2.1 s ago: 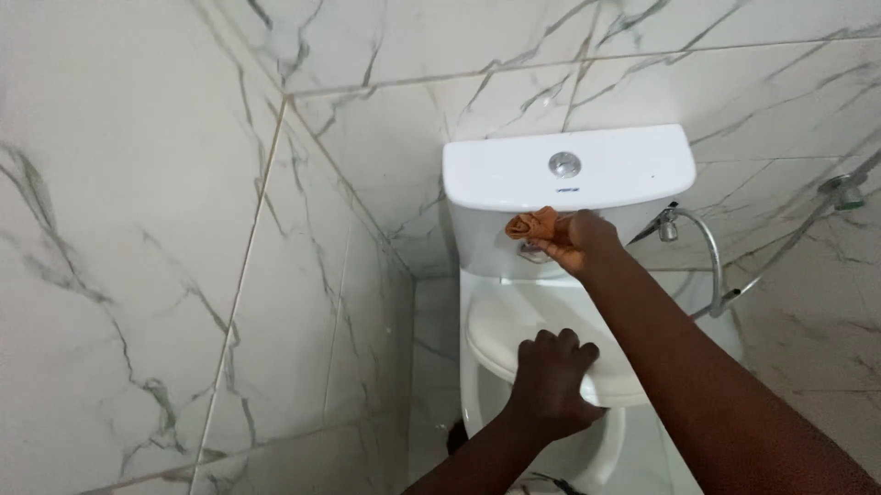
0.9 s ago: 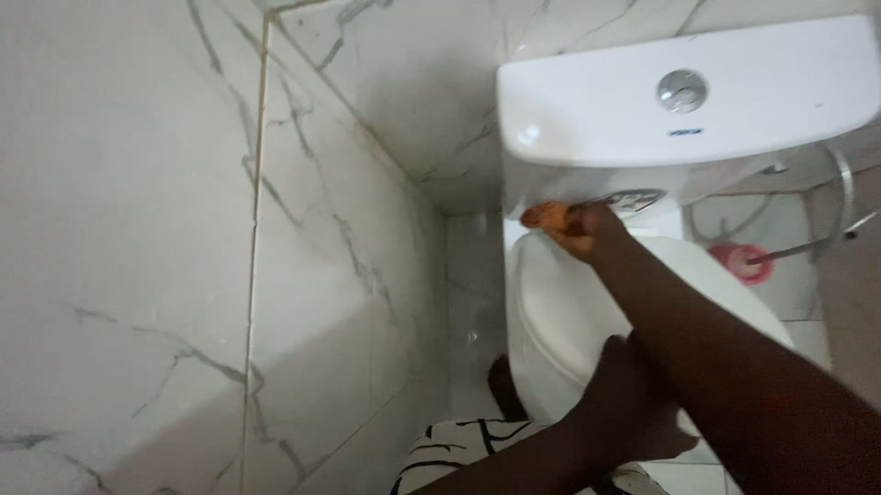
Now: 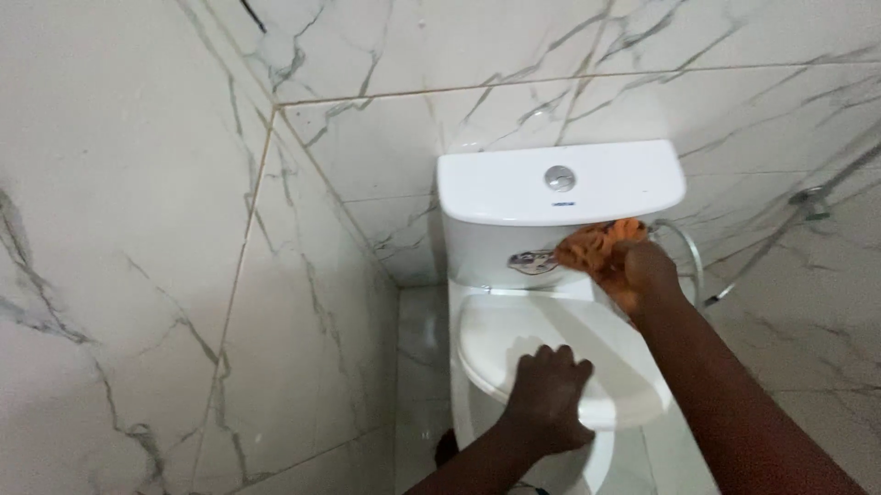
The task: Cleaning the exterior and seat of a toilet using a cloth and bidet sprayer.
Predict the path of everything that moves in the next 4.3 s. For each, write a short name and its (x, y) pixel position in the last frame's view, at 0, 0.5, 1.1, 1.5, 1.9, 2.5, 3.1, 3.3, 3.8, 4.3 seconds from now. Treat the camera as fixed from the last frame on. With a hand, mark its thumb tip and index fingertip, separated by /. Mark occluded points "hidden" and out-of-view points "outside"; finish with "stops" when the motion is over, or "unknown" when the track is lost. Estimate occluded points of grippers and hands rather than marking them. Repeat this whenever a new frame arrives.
orange cloth: (597, 245) (613, 323) (644, 346) (604, 353) (585, 337) (573, 363) (514, 322) (485, 304) (464, 237) (457, 268)
white toilet lid: (562, 355) (537, 348) (540, 391) (526, 404) (525, 385) (538, 383) stops
left hand: (585, 433)/(581, 379) (607, 394)/(556, 298) (569, 464)/(572, 435) (547, 492)/(556, 456) (555, 474)/(562, 446) (541, 354)/(551, 335) (507, 307)/(517, 311) (479, 289)/(478, 291) (465, 240)/(445, 237) (460, 261)/(456, 267)
right hand: (612, 243)/(601, 233) (647, 307)/(616, 302) (682, 337)/(652, 330) (640, 336)/(599, 334) (619, 317)/(583, 326) (608, 346)/(581, 334) (558, 303)/(553, 276) (560, 231)/(562, 192) (558, 225)/(549, 182) (560, 213)/(547, 171)

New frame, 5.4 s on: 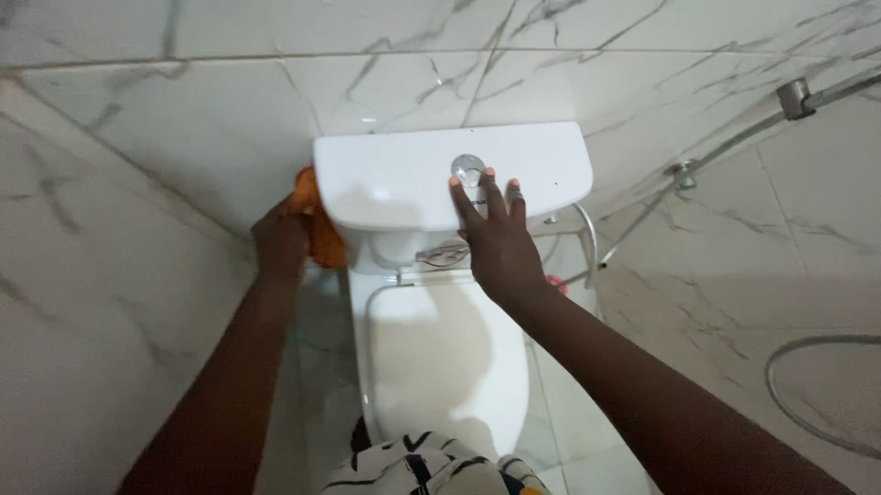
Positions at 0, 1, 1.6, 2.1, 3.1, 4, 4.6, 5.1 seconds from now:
orange cloth: (319, 220) (442, 252) (440, 169) (302, 184) (606, 205) (521, 410) (453, 417) (463, 445)
left hand: (298, 211)/(306, 193) (441, 301)/(450, 272) (329, 336)/(342, 310) (312, 324)/(326, 304) (442, 346)/(451, 328) (506, 383)/(509, 373) (405, 387)/(417, 360) (434, 408)/(444, 399)
right hand: (467, 230)/(453, 180) (424, 276)/(427, 232) (415, 215)/(462, 144) (322, 220)/(293, 178) (598, 199)/(592, 198) (576, 360)/(552, 351) (478, 449)/(465, 418) (470, 438)/(463, 419)

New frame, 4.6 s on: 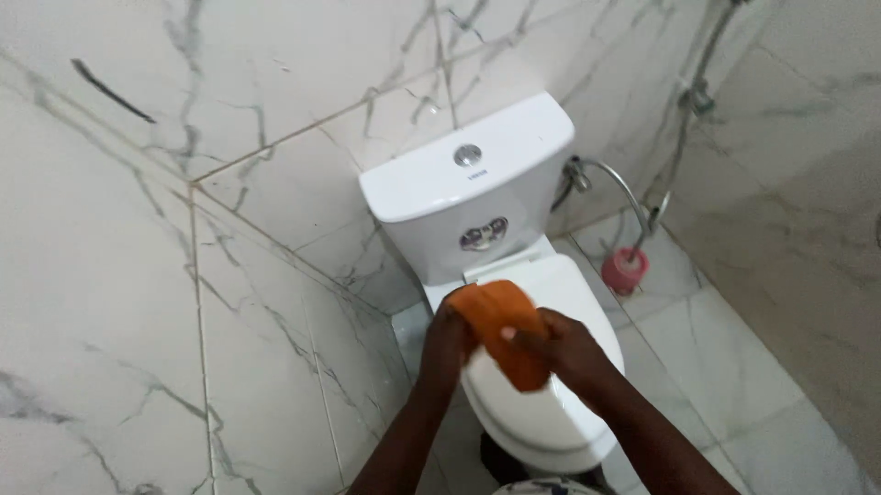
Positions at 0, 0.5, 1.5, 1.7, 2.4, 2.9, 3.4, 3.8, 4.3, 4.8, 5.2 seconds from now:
orange cloth: (502, 327) (532, 366) (588, 265) (567, 268) (490, 292) (467, 363) (580, 297) (574, 319) (470, 400) (596, 357) (577, 365)
white toilet lid: (544, 360) (544, 360) (544, 360) (544, 360) (544, 360) (544, 360) (544, 360) (544, 360) (544, 360) (562, 319) (554, 320)
left hand: (461, 317)/(468, 301) (497, 339)/(512, 340) (568, 418)/(520, 389) (573, 413)/(521, 389) (576, 415)/(523, 389) (574, 422)/(523, 396) (573, 421)/(534, 389) (557, 422)/(517, 396) (488, 432)/(474, 422) (547, 429)/(519, 402) (572, 413)/(553, 369)
right hand: (514, 327)/(512, 326) (529, 349)/(529, 348) (592, 266)/(600, 264) (566, 271)/(566, 269) (496, 316)/(490, 273) (483, 373)/(469, 352) (592, 318)/(589, 284) (572, 352)/(586, 314) (486, 417)/(484, 390) (611, 369)/(606, 337) (600, 401)/(596, 354)

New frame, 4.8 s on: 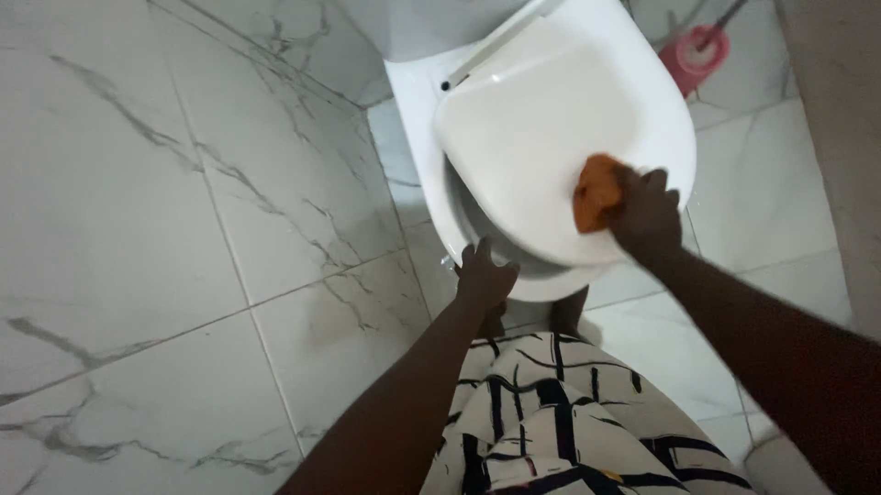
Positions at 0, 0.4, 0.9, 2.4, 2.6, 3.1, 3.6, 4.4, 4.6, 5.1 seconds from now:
orange cloth: (597, 193) (571, 198) (634, 181) (607, 202) (618, 193) (716, 142) outside outside outside outside
white toilet lid: (567, 135) (559, 135) (548, 139) (525, 156) (525, 156) (534, 164) (490, 48) outside outside outside
left hand: (511, 269)/(486, 235) (546, 256)/(535, 202) (527, 252)/(509, 207) (470, 232)/(473, 242) (467, 238)/(472, 256) (431, 217)/(442, 222) (346, 109)/(366, 124) outside outside outside
right hand: (612, 209)/(620, 167) (586, 244)/(601, 186) (639, 208)/(675, 165) (629, 197)/(626, 190) (647, 188)/(639, 184) (775, 129)/(717, 110) outside outside outside outside

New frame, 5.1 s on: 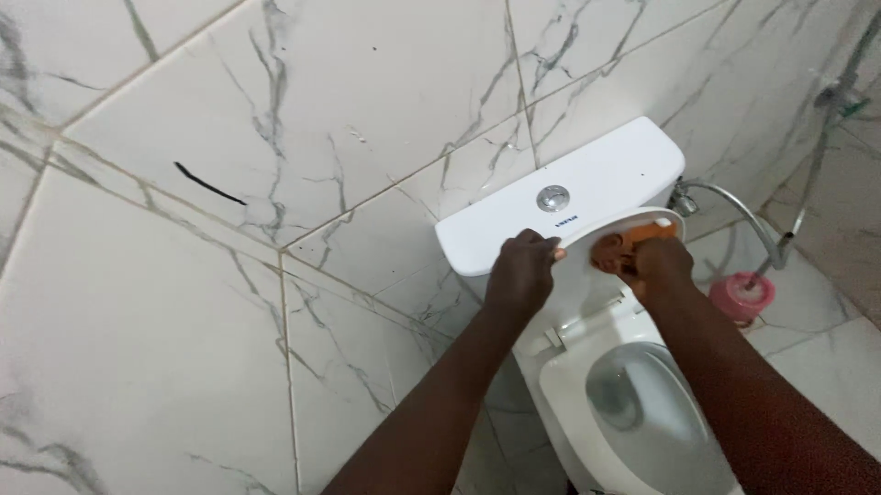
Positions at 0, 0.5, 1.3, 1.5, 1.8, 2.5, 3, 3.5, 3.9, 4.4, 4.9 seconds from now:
orange cloth: (633, 247) (655, 242) (589, 264) (547, 302) (550, 302) (531, 321) (534, 327) (564, 328) (602, 267) (615, 281) (624, 307)
white toilet lid: (595, 272) (595, 278) (609, 281) (611, 277) (611, 273) (610, 269) (609, 262) (613, 262) (620, 260) (622, 265) (628, 267)
left hand: (563, 253)/(559, 250) (570, 251)/(565, 246) (581, 244)/(556, 279) (585, 247)/(556, 268) (581, 245)/(556, 251) (581, 249)/(566, 240) (577, 246)/(561, 244) (578, 249)/(559, 251) (584, 244)/(560, 246) (585, 242)/(555, 255) (587, 244)/(558, 258)
right hand: (647, 244)/(645, 232) (676, 232)/(660, 222) (562, 269)/(590, 256) (523, 287)/(556, 275) (521, 288)/(525, 288) (554, 298)/(534, 290) (542, 298)/(526, 302) (584, 303)/(560, 310) (594, 262)/(626, 256) (611, 279)/(637, 272) (631, 304)/(636, 304)

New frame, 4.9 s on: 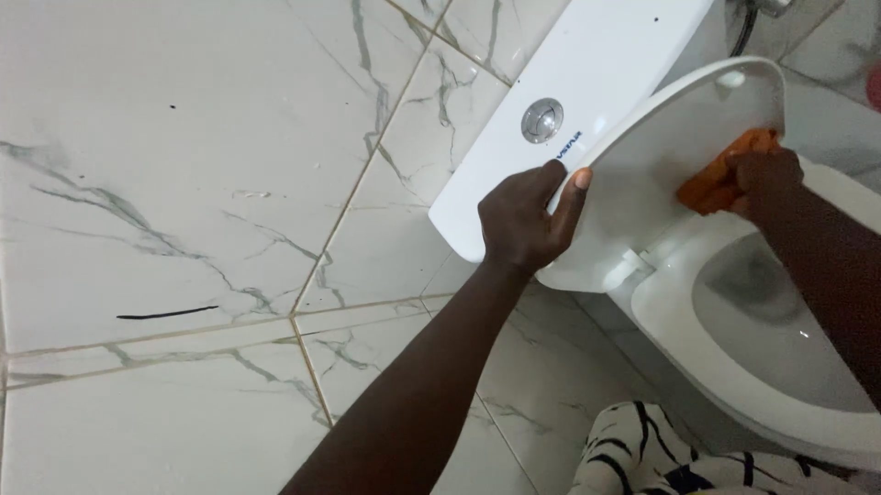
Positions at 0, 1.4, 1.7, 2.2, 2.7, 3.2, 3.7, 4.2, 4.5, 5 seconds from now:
orange cloth: (724, 172) (758, 134) (757, 165) (718, 192) (621, 292) (586, 284) (665, 325) outside outside outside
white toilet lid: (663, 172) (661, 176) (664, 173) (662, 165) (667, 160) (668, 155) (642, 176) (643, 206) (629, 235) (629, 235)
left hand: (586, 170)/(560, 199) (586, 172)/(563, 199) (589, 170)/(563, 194) (586, 172)/(559, 200) (596, 173)/(568, 203) (584, 169)/(559, 188) (573, 163)/(553, 188) (576, 206)/(523, 195) (832, 268)/(716, 218) outside/(843, 277)
right hand: (732, 165)/(742, 159) (783, 99)/(795, 97) (746, 154)/(743, 158) (697, 216)/(712, 193) (615, 285)/(622, 269) (588, 277)/(593, 274) (677, 276)/(657, 314) outside outside outside

